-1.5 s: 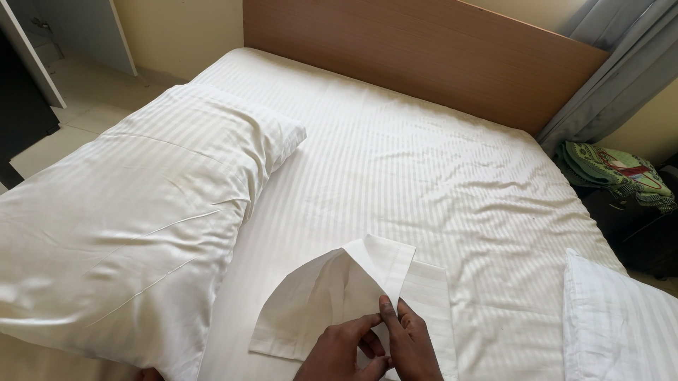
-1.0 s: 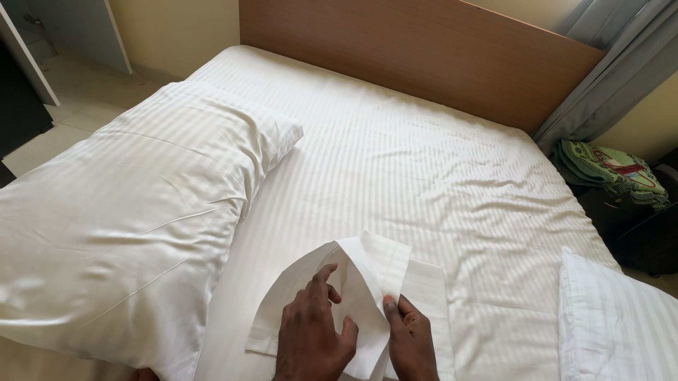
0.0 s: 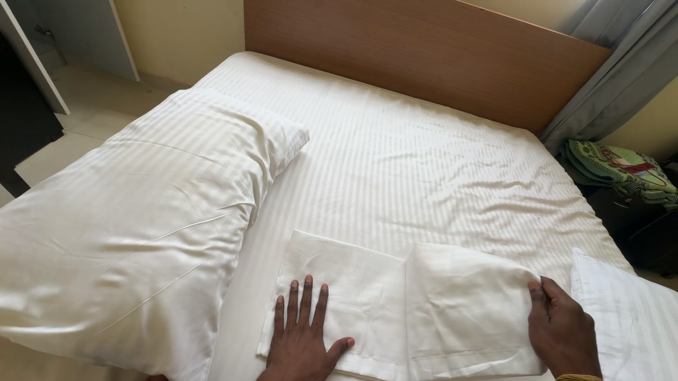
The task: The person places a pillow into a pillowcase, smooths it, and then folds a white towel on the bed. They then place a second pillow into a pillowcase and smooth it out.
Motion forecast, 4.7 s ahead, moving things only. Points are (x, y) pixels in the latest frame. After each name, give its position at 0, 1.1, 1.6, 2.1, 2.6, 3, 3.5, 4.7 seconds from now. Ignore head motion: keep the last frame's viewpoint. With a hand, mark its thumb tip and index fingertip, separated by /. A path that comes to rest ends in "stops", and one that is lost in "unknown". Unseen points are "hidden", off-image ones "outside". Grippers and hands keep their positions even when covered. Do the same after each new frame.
white pillowcase: (403, 312) (442, 318) (433, 311) (406, 306) stops
left hand: (351, 338)/(323, 282) (313, 279)/(311, 257) (262, 284)/(279, 243) (296, 278)/(299, 240) (350, 310)/(333, 257) (348, 306)/(334, 253) (357, 285)/(335, 245) (355, 292)/(346, 252)
right hand: (532, 286)/(535, 289) (597, 338)/(585, 300) (581, 329)/(590, 299) (489, 318)/(495, 290) (423, 315)/(430, 281) (481, 306)/(515, 294) (431, 300)/(449, 273) (389, 306)/(408, 272)

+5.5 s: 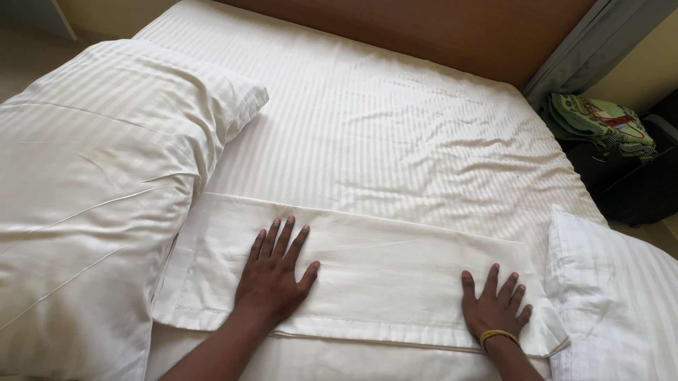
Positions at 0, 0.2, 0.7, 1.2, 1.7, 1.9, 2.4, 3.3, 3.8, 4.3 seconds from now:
white pillowcase: (366, 278) (366, 278) (366, 278) (371, 285) (373, 284) (369, 282) (369, 229) (357, 218) (359, 225) (359, 225)
left hand: (317, 265)/(306, 222) (314, 265)/(303, 224) (245, 348)/(255, 275) (209, 339)/(217, 315) (203, 296)/(208, 299) (212, 257)/(212, 252) (241, 135)/(241, 137) (297, 154)/(264, 114) (311, 201)/(286, 163) (336, 244)/(312, 199)
right hand: (461, 274)/(494, 263) (380, 286)/(404, 252) (444, 331)/(451, 291) (539, 364)/(528, 337) (553, 323)/(555, 324) (562, 290)/(561, 293) (526, 193)/(537, 185) (464, 147)/(492, 146) (384, 230)/(390, 198) (424, 258)/(442, 227)

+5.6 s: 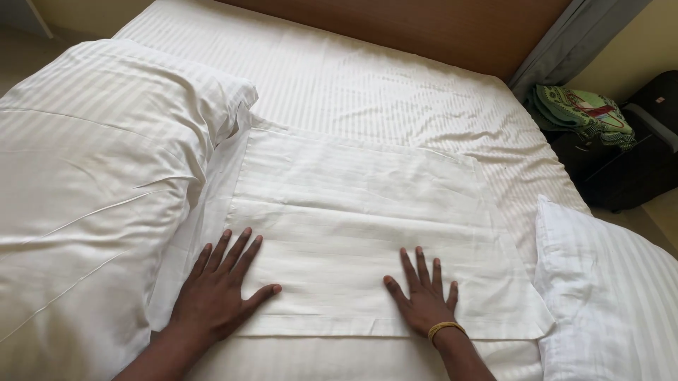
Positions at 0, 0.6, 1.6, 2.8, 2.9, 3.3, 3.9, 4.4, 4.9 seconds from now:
left hand: (280, 292)/(261, 236) (272, 284)/(252, 231) (274, 284)/(254, 231) (277, 279)/(249, 237) (287, 263)/(256, 234) (297, 219)/(278, 188) (301, 228)/(303, 193) (289, 227)/(288, 201) (289, 229)/(290, 203)
right hand: (379, 284)/(396, 253) (289, 310)/(290, 266) (321, 284)/(329, 245) (429, 244)/(451, 232) (411, 243)/(439, 231) (303, 255)/(306, 224) (383, 217)/(409, 205) (350, 201)/(358, 179) (346, 192)/(369, 174)

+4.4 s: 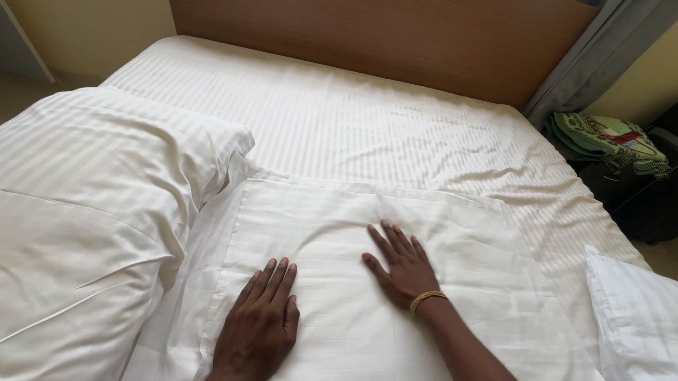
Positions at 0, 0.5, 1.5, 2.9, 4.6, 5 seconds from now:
white pillowcase: (360, 280) (360, 280) (360, 280) (359, 308) (382, 345) (312, 321)
left hand: (292, 300)/(291, 264) (292, 301)/(292, 265) (292, 302)/(290, 262) outside outside outside/(368, 360)
right hand: (366, 259)/(373, 229) (360, 248)/(385, 222) (517, 290)/(545, 279) outside/(641, 356) (586, 374)/(569, 336) outside/(343, 358)

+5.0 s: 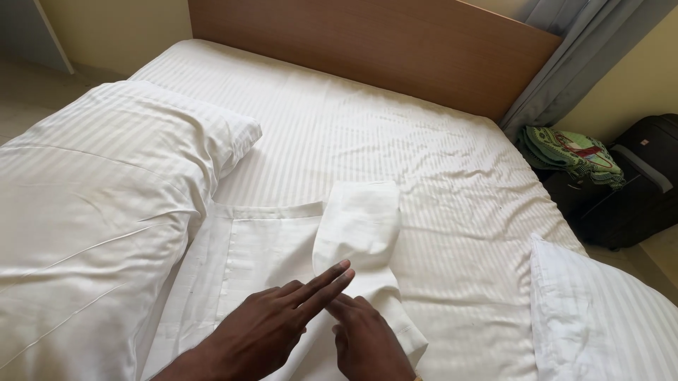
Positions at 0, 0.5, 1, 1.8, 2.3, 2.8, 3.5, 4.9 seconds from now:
white pillowcase: (302, 270) (299, 283) (320, 306) (312, 295) (324, 315) (271, 328) (286, 225) (320, 260)
left hand: (298, 325)/(339, 273) (271, 326)/(287, 327) (233, 271)/(231, 261) (313, 325)/(309, 251) (268, 349)/(241, 251) (239, 289)/(200, 247) (223, 279)/(223, 253) (199, 360)/(194, 325)
right hand: (342, 329)/(324, 286) outside/(297, 375) (455, 300)/(462, 300) (381, 286)/(377, 265) (473, 243)/(469, 223) (361, 317)/(352, 290) (306, 210)/(332, 177) (452, 337)/(473, 312)

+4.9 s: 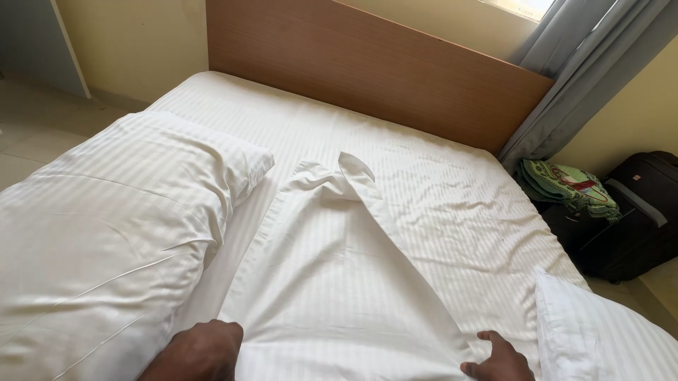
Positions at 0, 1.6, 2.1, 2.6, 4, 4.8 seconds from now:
white pillowcase: (339, 286) (336, 228) (354, 239) (352, 247) (348, 289) (348, 289)
right hand: (463, 363)/(482, 337) (295, 168)/(297, 171) (299, 182)/(296, 181) (287, 181)/(288, 179) outside/(388, 343) outside

